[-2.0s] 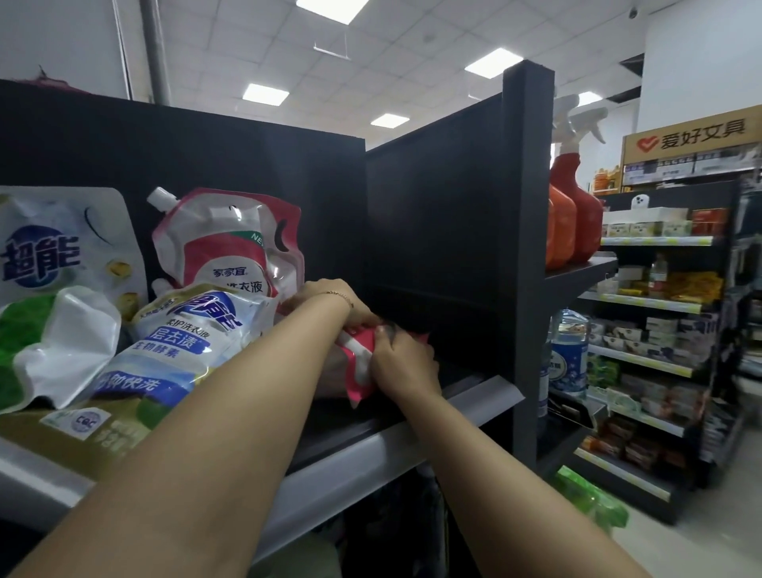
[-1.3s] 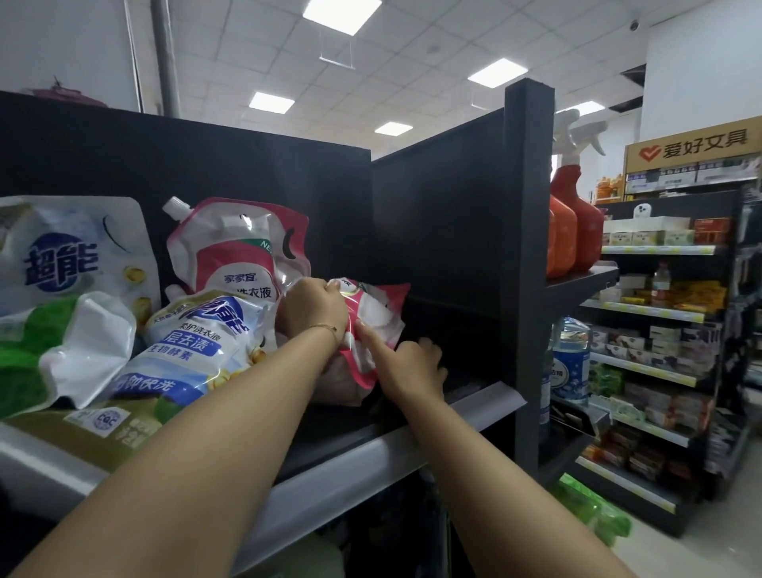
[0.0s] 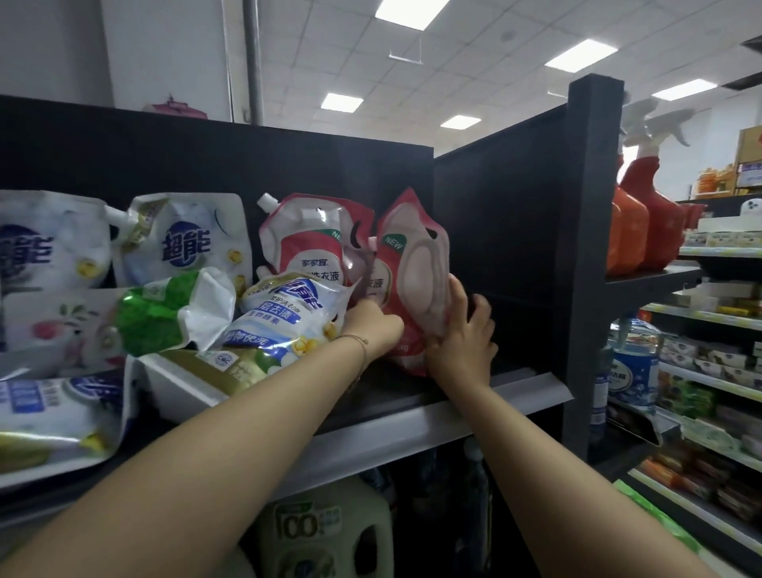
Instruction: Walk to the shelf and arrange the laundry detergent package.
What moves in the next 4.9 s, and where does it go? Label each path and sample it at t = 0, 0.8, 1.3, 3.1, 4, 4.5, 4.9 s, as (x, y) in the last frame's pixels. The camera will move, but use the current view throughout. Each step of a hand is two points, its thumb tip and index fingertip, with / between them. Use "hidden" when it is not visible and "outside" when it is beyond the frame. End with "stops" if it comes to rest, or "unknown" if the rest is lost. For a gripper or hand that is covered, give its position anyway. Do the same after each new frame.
large white and gold detergent pouch: (260, 337) (273, 337) (288, 284) (277, 278) stops
green rose-print detergent pouch: (131, 319) (131, 319) (131, 319) (104, 336) (99, 328) (68, 262) (101, 283)
left hand: (391, 320)/(376, 314) (302, 369)/(257, 301) (325, 362)/(247, 287) (57, 339)/(42, 344) (47, 299)/(41, 308) (93, 141)/(115, 157) (201, 252)/(231, 187)
right hand: (426, 334)/(453, 275) (342, 313)/(338, 328) (340, 229)/(335, 252) (143, 384)/(155, 338) (146, 390)/(157, 331) (146, 391)/(151, 334) (154, 390)/(169, 342)

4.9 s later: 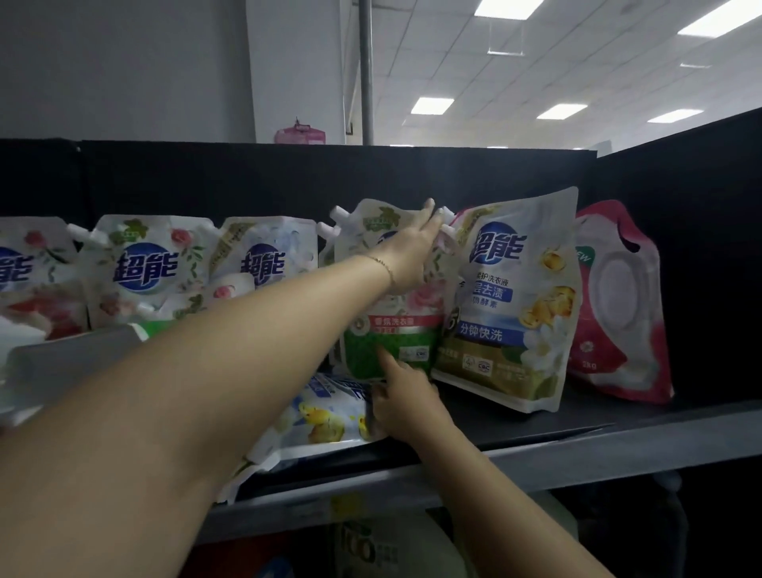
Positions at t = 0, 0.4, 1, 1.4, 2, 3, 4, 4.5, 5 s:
green rose-print detergent pouch: (393, 298) (386, 296) (292, 341) stops
white, blue and gold detergent pouch: (316, 420) (316, 420) (293, 418) (282, 388) (325, 315) (356, 323) stops
green rose-print detergent pouch: (107, 343) (107, 343) (107, 343) (107, 343) (107, 343) (127, 323) (235, 209) (224, 183) (202, 221)
white, blue and gold detergent pouch: (150, 409) (150, 409) (150, 409) (150, 409) (150, 409) (150, 409) (144, 376) (124, 353) (123, 332)
left hand: (410, 267)/(434, 209) (340, 341)/(340, 331) (279, 390)/(293, 360) (272, 451)/(277, 351) (395, 421)/(351, 351) (129, 398)/(43, 342) (147, 335)/(126, 348) (99, 306)/(79, 328) (90, 317)/(81, 321)
right hand: (376, 384)/(377, 343) (372, 375)/(389, 376) (388, 389)/(393, 398) (355, 296)/(347, 301) (353, 203)/(351, 212) (174, 260)/(164, 272) (245, 152)/(245, 158) (237, 105)/(241, 128) (201, 195)/(204, 200)

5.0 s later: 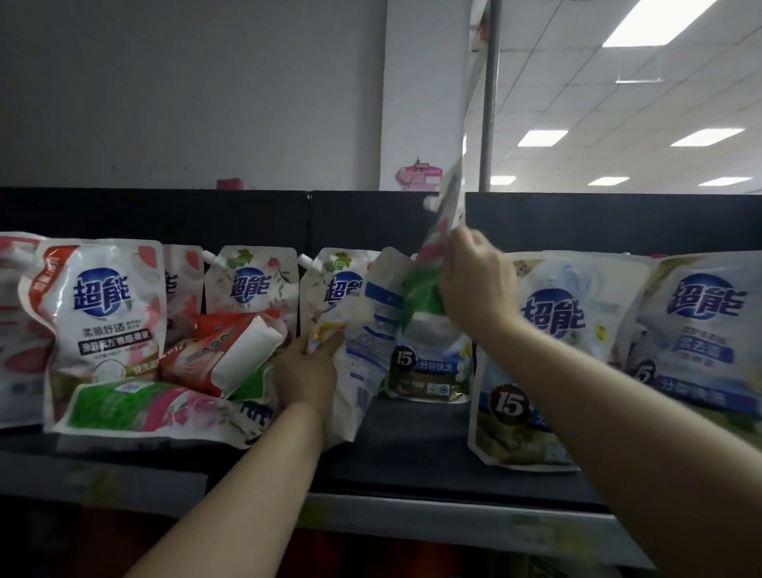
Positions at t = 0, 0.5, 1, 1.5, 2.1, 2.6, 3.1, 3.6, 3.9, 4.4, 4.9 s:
green rose-print detergent pouch: (438, 262) (415, 345) (428, 350) (432, 353) (428, 353) (390, 358) stops
red detergent pouch: (223, 353) (223, 353) (223, 353) (223, 353) (223, 353) (223, 353) (214, 349) (226, 341) (220, 325) (215, 310) (227, 311)
left hand: (341, 331)/(334, 333) (388, 403)/(344, 382) (404, 428)/(358, 375) (410, 442)/(352, 368) (409, 449)/(345, 370) (259, 382)/(269, 372) (181, 358)/(176, 364) (181, 345)/(163, 363) (187, 312)/(196, 343) (204, 358)/(214, 366) (174, 282)/(185, 287)
right hand: (450, 244)/(447, 246) (392, 415)/(411, 367) (412, 435)/(436, 393) (424, 446)/(441, 405) (412, 455)/(438, 412) (261, 412)/(269, 399) (220, 347)/(230, 369) (232, 308)/(223, 330) (178, 279)/(182, 307) (150, 265)/(171, 293) (213, 294)/(215, 320)

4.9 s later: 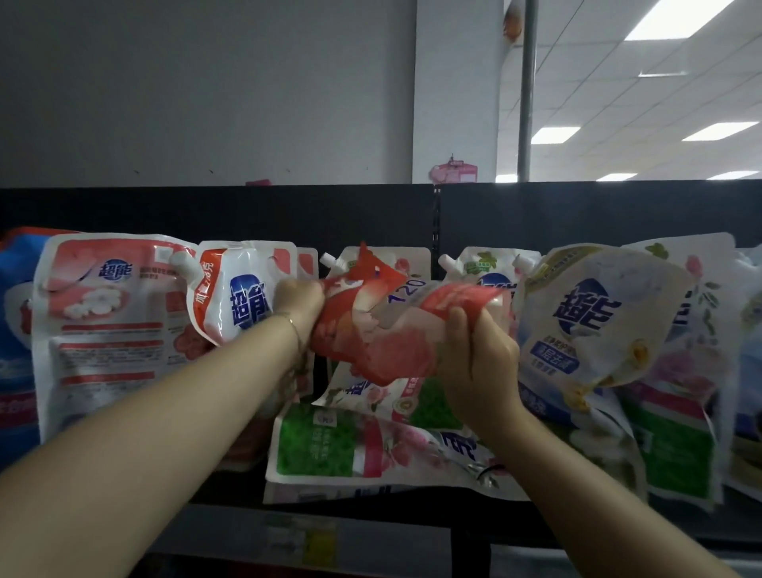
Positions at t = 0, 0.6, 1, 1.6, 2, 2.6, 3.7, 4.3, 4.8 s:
red detergent pouch: (393, 322) (316, 338) (322, 304) (286, 302) (272, 307) (270, 308) (277, 361) stops
green rose-print detergent pouch: (399, 396) (422, 393) (437, 375) (424, 379) (424, 377) (412, 376) (409, 332) (414, 324) hidden
large green and pink floral detergent pouch: (387, 450) (387, 450) (387, 450) (387, 450) (387, 450) (387, 450) (401, 465) (413, 405) (412, 342)
left hand: (315, 289)/(321, 295) (330, 246)/(320, 228) (358, 383)/(371, 355) (344, 387)/(324, 352) (327, 387)/(319, 355) (319, 374)/(318, 349) (429, 466)/(411, 420) (430, 364)/(420, 390) (350, 283)/(367, 302)
right hand: (458, 304)/(445, 336) (417, 346)/(423, 359) (357, 394)/(356, 381) (359, 400)/(371, 390) (360, 402)/(390, 391) (358, 398)/(383, 393) (419, 306)/(415, 334) (523, 339)/(519, 358) (401, 433)/(457, 378)

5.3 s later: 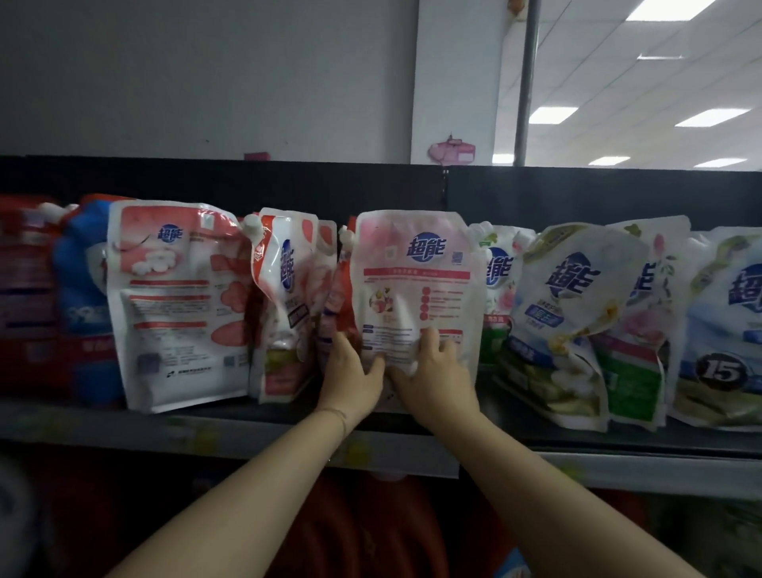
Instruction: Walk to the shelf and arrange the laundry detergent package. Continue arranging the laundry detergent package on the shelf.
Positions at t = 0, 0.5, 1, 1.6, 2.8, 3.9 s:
left hand: (381, 350)/(355, 333) (313, 384)/(303, 374) (67, 527)/(40, 499) unknown
right hand: (385, 361)/(419, 339) (330, 381)/(349, 370) (155, 485)/(181, 449) outside outside outside

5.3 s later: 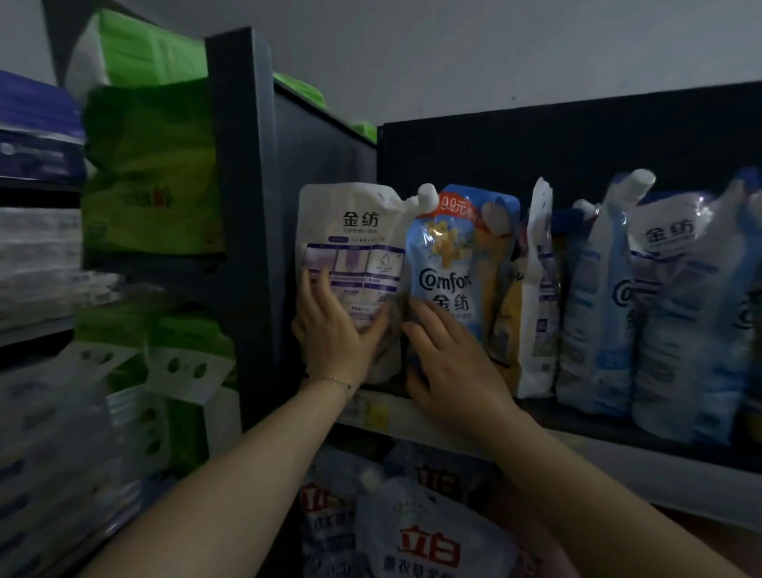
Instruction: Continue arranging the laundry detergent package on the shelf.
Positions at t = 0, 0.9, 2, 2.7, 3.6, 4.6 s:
white and yellow Comfort pouch: (354, 274) (348, 276) (348, 278) (399, 271) (360, 264) (353, 277)
left hand: (391, 301)/(327, 270) (387, 314)/(317, 274) (318, 264)/(323, 259) (320, 282)/(375, 308) (340, 344)/(322, 283) (360, 354)/(362, 281)
right hand: (406, 373)/(402, 332) (400, 357)/(420, 294) (398, 289)/(380, 301) (391, 332)/(427, 285) (345, 307)/(381, 276) (380, 358)/(387, 340)

